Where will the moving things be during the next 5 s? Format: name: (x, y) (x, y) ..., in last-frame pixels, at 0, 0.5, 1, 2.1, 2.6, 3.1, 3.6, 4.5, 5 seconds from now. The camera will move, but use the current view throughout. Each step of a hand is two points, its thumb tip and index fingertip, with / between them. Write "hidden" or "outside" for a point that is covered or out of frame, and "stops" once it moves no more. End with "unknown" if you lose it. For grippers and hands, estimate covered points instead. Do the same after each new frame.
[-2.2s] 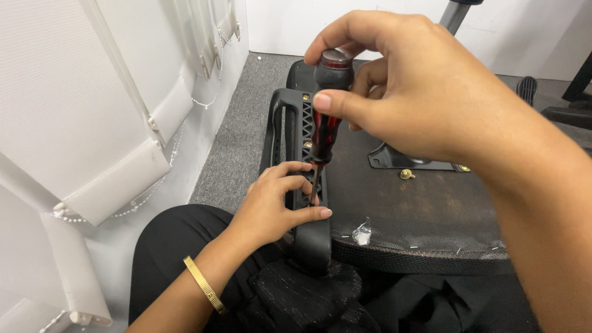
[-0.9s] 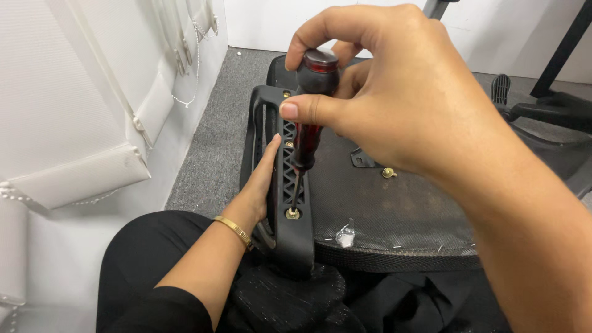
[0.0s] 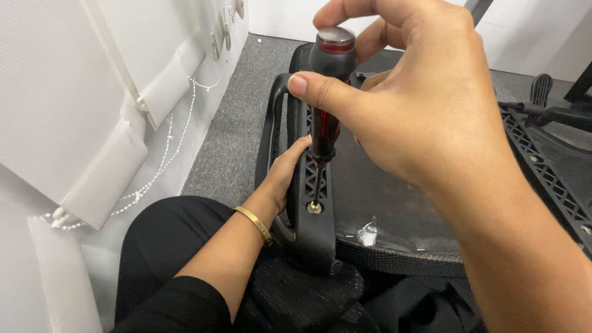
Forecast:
red and black screwdriver: (326, 128) (330, 126) (319, 130) (336, 120) (328, 122) (342, 120) (344, 125) (338, 133) (336, 134)
right hand: (303, 87)/(326, 24) (312, 106)/(310, 45) (324, 101)/(291, 47) (334, 82)/(323, 22) (306, 87)/(310, 24) (337, 79)/(351, 23) (345, 90)/(332, 35) (320, 98)/(330, 48) (317, 107)/(327, 41)

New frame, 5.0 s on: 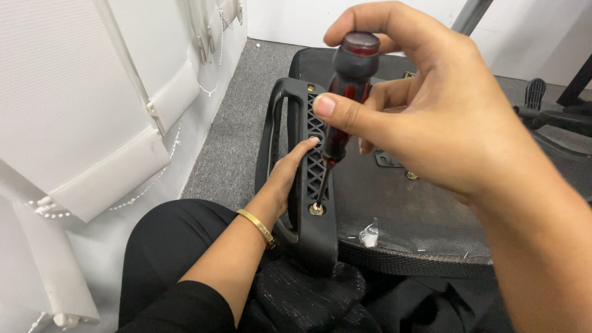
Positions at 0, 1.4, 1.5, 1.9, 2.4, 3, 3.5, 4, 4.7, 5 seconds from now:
red and black screwdriver: (339, 132) (348, 126) (350, 123) (358, 123) (346, 128) (347, 126) (351, 126) (357, 121) (349, 123) (351, 124)
right hand: (322, 106)/(330, 43) (335, 82)/(347, 32) (349, 83)/(353, 32) (354, 79)/(369, 39) (355, 92)/(343, 41) (356, 88)/(356, 36) (359, 103)/(349, 43) (363, 86)/(368, 40) (363, 87)/(360, 22) (353, 81)/(364, 37)

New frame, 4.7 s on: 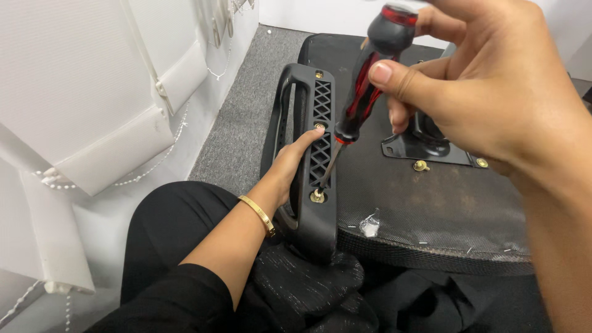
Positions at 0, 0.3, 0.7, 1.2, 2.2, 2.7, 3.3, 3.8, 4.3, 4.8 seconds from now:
red and black screwdriver: (359, 107) (361, 109) (357, 113) (370, 103) (368, 117) (381, 113) (371, 101) stops
brass bolt: (318, 193) (317, 195) (318, 193) (324, 189) (350, 180) (351, 185) (339, 182) (345, 183) (347, 180) (340, 182)
right hand: (377, 68)/outside (366, 61)/(380, 13) (364, 72)/outside (381, 59)/outside (351, 89)/(367, 40) (380, 80)/(398, 29) (372, 66)/(363, 11) (377, 57)/(372, 4) (373, 55)/outside (380, 63)/(382, 2)

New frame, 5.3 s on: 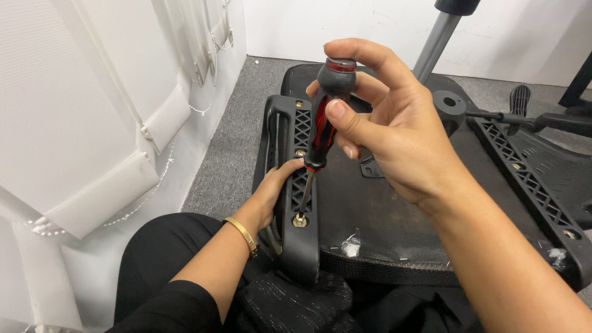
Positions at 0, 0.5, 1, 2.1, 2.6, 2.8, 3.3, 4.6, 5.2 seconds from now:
red and black screwdriver: (323, 137) (351, 135) (341, 135) (334, 132) (337, 134) (334, 130) (324, 133) (331, 130) (328, 129)
brass bolt: (300, 218) (300, 217) (299, 217) (300, 216) (299, 213) (298, 213) (298, 212) (291, 207) (291, 208)
right hand: (328, 109)/(331, 58) (354, 90)/(377, 58) (347, 90)/(361, 56) (341, 98)/(350, 48) (336, 95)/(351, 50) (340, 88)/(347, 36) (320, 95)/(333, 36) (341, 86)/(358, 38) (335, 87)/(352, 33)

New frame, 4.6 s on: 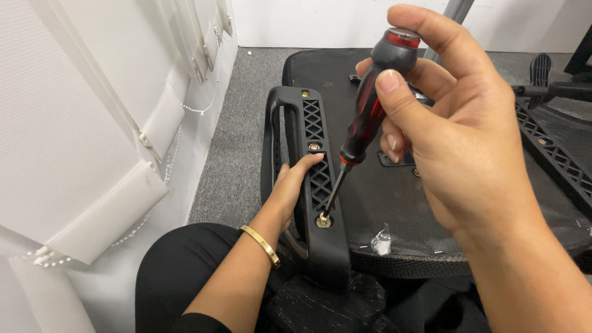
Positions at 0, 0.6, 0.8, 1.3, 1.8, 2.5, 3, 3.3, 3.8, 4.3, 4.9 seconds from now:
red and black screwdriver: (364, 128) (359, 126) (360, 132) (363, 131) (357, 130) (354, 141) (358, 136) (361, 137) (356, 139) (362, 137) (367, 136)
left hand: (317, 157)/(301, 166) (317, 157)/(302, 165) (318, 157)/(301, 165) (317, 157)/(304, 164) (318, 157)/(305, 164) (317, 156)/(306, 164) (319, 156)/(307, 161) (318, 155)/(307, 161) (318, 156)/(305, 162) (319, 160)/(291, 147) (329, 233)/(326, 214)
right hand: (379, 76)/(392, 17) (370, 77)/(384, 12) (354, 87)/(385, 25) (364, 86)/(388, 23) (363, 86)/(373, 22) (342, 98)/(370, 24) (355, 99)/(384, 24) (350, 100)/(390, 26) (342, 98)/(386, 23) (356, 97)/(402, 25) (377, 99)/(413, 40)

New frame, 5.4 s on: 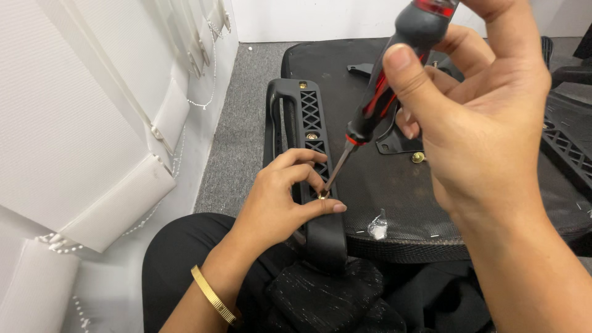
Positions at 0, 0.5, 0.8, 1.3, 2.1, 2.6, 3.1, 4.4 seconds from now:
red and black screwdriver: (376, 104) (523, 135) (553, 180) (482, 188) (335, 61) (331, 63) (331, 65) (324, 61)
brass bolt: (323, 196) (372, 157) (384, 161) (399, 165) stops
left hand: (341, 210)/(318, 197) (389, 166)/(379, 156) (417, 169)/(403, 162) (320, 114)/(319, 113) (315, 122)/(318, 118) (319, 125)/(318, 118) (319, 125)/(319, 119) (323, 114)/(318, 115)
right hand: (395, 54)/outside (580, 119)/(560, 130) (584, 162)/(564, 170) (517, 147)/(506, 153) (340, 9)/outside (330, 17)/outside (328, 20)/outside (305, 22)/(343, 16)

